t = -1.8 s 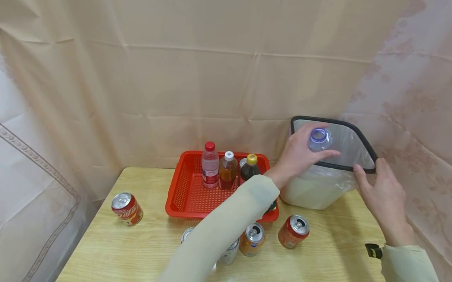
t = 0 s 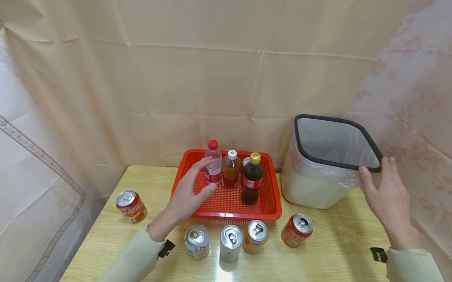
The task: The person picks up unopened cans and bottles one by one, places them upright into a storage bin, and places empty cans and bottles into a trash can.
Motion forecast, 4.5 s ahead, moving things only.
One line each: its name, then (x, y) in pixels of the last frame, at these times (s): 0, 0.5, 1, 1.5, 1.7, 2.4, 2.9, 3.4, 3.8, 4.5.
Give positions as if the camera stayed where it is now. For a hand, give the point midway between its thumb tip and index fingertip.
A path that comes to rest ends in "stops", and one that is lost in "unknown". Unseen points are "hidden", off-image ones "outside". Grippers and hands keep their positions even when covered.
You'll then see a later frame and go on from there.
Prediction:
silver and red can with gold tab: (197, 243) (197, 243) (197, 243) (197, 243) (197, 243) (197, 241) (195, 241) (193, 226) (206, 204) (227, 184)
left hand: (216, 172) (191, 183) (186, 200) (194, 220) (199, 227) (206, 239) (203, 237) (201, 222) (213, 199) (234, 178)
right hand: (377, 163) (360, 177) (288, 200) (278, 204) (278, 203) (273, 207) stops

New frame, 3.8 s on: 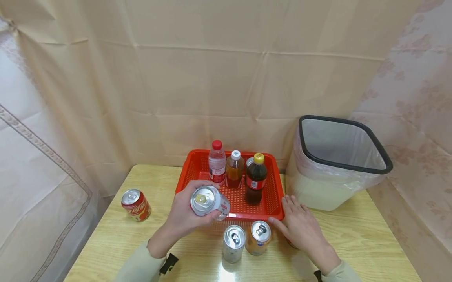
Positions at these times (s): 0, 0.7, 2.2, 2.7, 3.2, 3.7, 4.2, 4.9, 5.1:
silver and red can with gold tab: (210, 204) (231, 184) (236, 191) stops
left hand: (216, 199) (237, 178) (240, 188) (229, 182) (201, 180) (161, 179) (134, 182) (133, 192) (133, 194)

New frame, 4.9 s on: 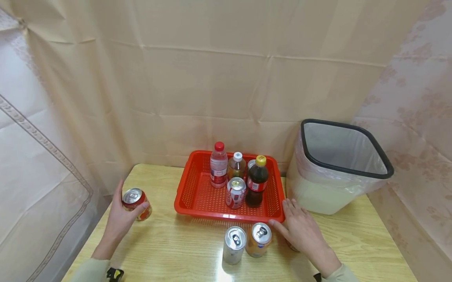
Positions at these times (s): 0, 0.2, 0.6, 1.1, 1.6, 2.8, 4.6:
sealed red cola can: (137, 203) (137, 203) (137, 203) (137, 205) (140, 200) (189, 180) (218, 188)
left hand: (135, 191) (134, 193) (135, 194) (139, 198) (140, 195) (193, 176) (223, 183)

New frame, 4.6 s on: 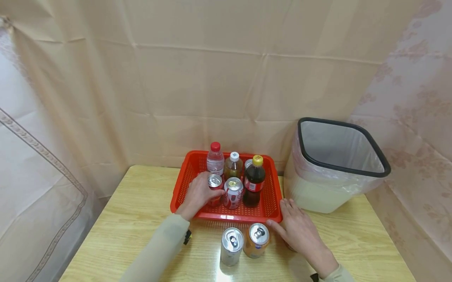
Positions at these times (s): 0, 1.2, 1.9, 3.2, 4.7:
opened red cola can: hidden (297, 235) (299, 233) (362, 147) hidden
left hand: (220, 184) (192, 186) (189, 191) stops

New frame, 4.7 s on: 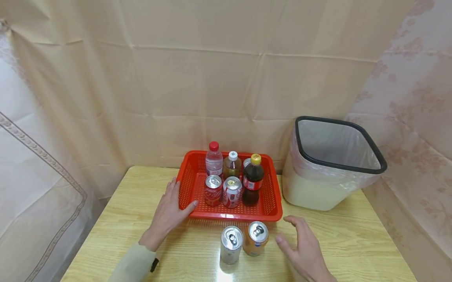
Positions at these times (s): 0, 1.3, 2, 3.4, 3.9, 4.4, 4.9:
orange soda can: (256, 238) (261, 238) (302, 214) (342, 143) (328, 157) stops
right hand: (281, 225) (261, 236) (307, 214) (349, 146) (354, 139) (321, 183) (279, 205)

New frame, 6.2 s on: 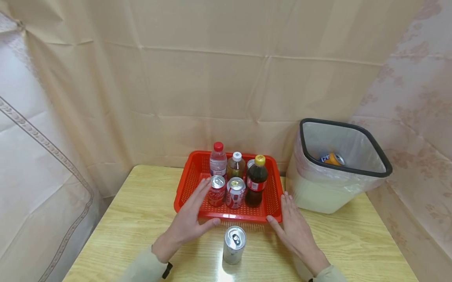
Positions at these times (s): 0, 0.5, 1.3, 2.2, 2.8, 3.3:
slim silver can: (234, 244) (234, 244) (227, 236) (194, 176) (197, 181) hidden
left hand: (218, 200) (244, 233) (235, 231) (199, 169) (203, 175) unknown

